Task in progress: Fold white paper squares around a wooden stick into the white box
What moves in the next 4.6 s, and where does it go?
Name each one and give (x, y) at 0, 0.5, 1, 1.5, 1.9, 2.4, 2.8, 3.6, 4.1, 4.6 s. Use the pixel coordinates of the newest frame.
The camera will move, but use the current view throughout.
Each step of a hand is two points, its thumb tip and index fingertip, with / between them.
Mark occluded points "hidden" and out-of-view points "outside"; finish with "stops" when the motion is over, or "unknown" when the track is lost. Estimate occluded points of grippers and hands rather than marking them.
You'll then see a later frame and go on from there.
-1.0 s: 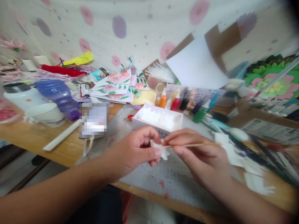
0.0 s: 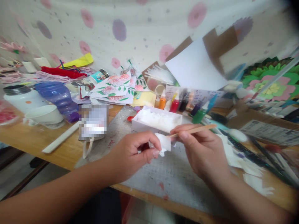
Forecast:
thin wooden stick: (192, 131) (205, 126) (190, 130) (205, 124) (192, 144) (197, 116) (190, 140) (191, 140) (191, 142) (191, 143)
small white paper squares: (163, 143) (155, 140) (158, 141) (158, 141) (158, 142) (159, 144) (158, 147) (160, 149) stops
left hand: (158, 151)/(158, 154) (157, 142)/(157, 137) (162, 145)/(159, 135) (160, 144)/(158, 138) (162, 144)/(159, 141) (161, 143)/(159, 142) (160, 137)/(158, 145) (163, 145)/(158, 148) (163, 145)/(158, 150) (165, 147)/(161, 142)
right hand: (179, 134)/(178, 134) (187, 128)/(185, 130) (179, 133)/(176, 136) (190, 123)/(186, 123) (175, 145)/(169, 147) (187, 115)/(185, 117) (174, 143)/(170, 145) (176, 144)/(171, 146) (175, 144)/(170, 148) (172, 146)/(168, 150)

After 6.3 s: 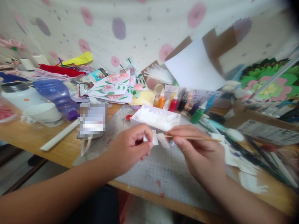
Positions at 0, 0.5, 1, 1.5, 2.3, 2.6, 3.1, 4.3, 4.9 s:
thin wooden stick: (192, 138) (184, 147) (188, 135) (198, 119) (183, 141) (183, 141) (183, 139) (179, 149) (181, 138)
small white paper squares: (152, 138) (158, 139) (162, 143) (161, 140) (158, 136) (157, 137) (157, 137) (154, 134) (153, 136)
left hand: (154, 143)/(151, 144) (161, 149)/(157, 155) (158, 145)/(154, 154) (157, 141)/(153, 151) (157, 140)/(153, 150) (157, 139)/(153, 149) (159, 143)/(154, 148) (158, 137)/(152, 145) (158, 141)/(152, 146)
right hand: (173, 138)/(169, 140) (167, 147)/(162, 146) (171, 136)/(167, 138) (185, 119)/(182, 119) (169, 143)/(162, 146) (168, 143)/(162, 145) (169, 140)/(164, 144) (165, 148)/(159, 147) (167, 139)/(161, 141)

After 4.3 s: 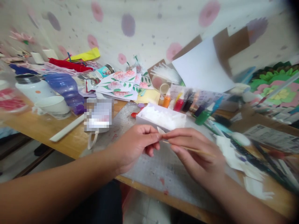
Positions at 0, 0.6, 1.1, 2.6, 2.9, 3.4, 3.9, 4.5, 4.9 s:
thin wooden stick: (187, 148) (189, 138) (188, 139) (192, 120) (195, 120) (221, 144) (211, 140) (209, 137) (207, 136)
small white paper squares: (161, 132) (160, 134) (158, 136) (152, 115) hidden hidden hidden hidden hidden
small white paper squares: hidden hidden hidden hidden hidden (165, 128) (165, 131) (168, 135) (168, 136)
left hand: (165, 135)/(159, 143) (165, 140)/(159, 143) (162, 139)/(157, 142) (155, 122)/(151, 127) (155, 113)/(156, 111) (168, 135)/(176, 123) (172, 135)/(174, 135) (173, 137)/(170, 143) (174, 140)/(170, 146)
right hand: (172, 147)/(167, 145) (175, 137)/(169, 139) (175, 139)/(168, 140) (181, 118)/(177, 121) (183, 117)/(181, 120) (194, 140)/(193, 135) (188, 138)/(187, 135) (189, 138)/(191, 135) (186, 138)/(188, 136)

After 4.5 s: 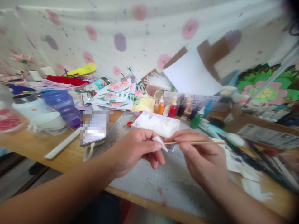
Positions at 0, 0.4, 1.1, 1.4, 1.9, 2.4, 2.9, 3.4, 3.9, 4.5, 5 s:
thin wooden stick: (195, 143) (193, 143) (188, 145) (188, 143) (188, 142) (184, 127) (176, 151) (185, 136) (194, 125) (193, 126) (189, 133)
small white paper squares: (160, 143) (160, 145) (159, 147) (159, 144) (159, 146) (149, 139) (156, 139) (158, 140) (154, 141) (155, 130) (162, 139)
left hand: (165, 146)/(163, 151) (166, 148)/(162, 154) (165, 152)/(163, 154) (162, 149)/(163, 139) (157, 152)/(165, 134) (150, 144)/(151, 137) (161, 143)/(163, 131) (158, 145)/(163, 131) (156, 142)/(159, 145) (157, 136)/(155, 145) (159, 144)/(157, 152)
right hand: (179, 145)/(178, 144) (177, 145)/(176, 145) (170, 147)/(165, 149) (171, 145)/(166, 148) (170, 143)/(167, 149) (174, 125)/(173, 127) (165, 152)/(158, 153) (172, 137)/(168, 139) (182, 125)/(180, 126) (180, 121)/(178, 125) (174, 135)/(175, 136)

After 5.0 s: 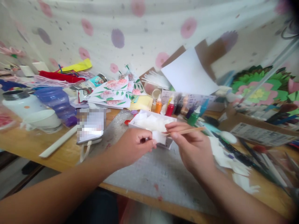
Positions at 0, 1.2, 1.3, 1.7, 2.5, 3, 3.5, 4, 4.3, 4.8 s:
thin wooden stick: (185, 131) (184, 144) (184, 144) (183, 143) (189, 140) (188, 144) (188, 124) (184, 141) (186, 140) (183, 143)
small white paper squares: (159, 138) (155, 149) (155, 149) (155, 149) (155, 147) (154, 148) (145, 136) (153, 141) (151, 139) (153, 141)
left hand: (156, 142)/(154, 150) (159, 146)/(157, 150) (159, 146)/(156, 151) (160, 147)/(156, 153) (155, 145)/(153, 149) (153, 142)/(155, 146) (152, 140)/(150, 141) (157, 151)/(152, 141) (155, 142)/(149, 139) (157, 140)/(152, 139)
right hand: (171, 133)/(171, 134) (172, 147)/(171, 143) (172, 147)/(170, 144) (171, 147)/(169, 144) (170, 141)/(167, 142) (172, 146)/(168, 146) (175, 124)/(174, 125) (169, 143)/(164, 142) (171, 144)/(167, 144) (170, 145)/(166, 146)

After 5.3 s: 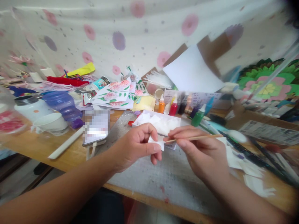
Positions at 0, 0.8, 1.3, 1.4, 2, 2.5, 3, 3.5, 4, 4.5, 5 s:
thin wooden stick: (193, 138) (193, 141) (190, 142) (190, 142) (188, 143) (190, 141) (191, 138) (190, 140) (189, 141) (191, 140) (190, 138)
left hand: (163, 146)/(155, 141) (162, 146)/(159, 140) (163, 146)/(160, 138) (164, 148)/(161, 139) (161, 144)/(158, 140) stops
right hand: (176, 140)/(174, 141) (174, 144)/(171, 146) (172, 144)/(169, 145) (172, 144)/(169, 145) (170, 145)/(166, 147) (172, 144)/(167, 145) (174, 141)/(172, 142) (173, 141)/(168, 145) (171, 143)/(167, 147) (173, 141)/(169, 144) (174, 139)/(170, 143)

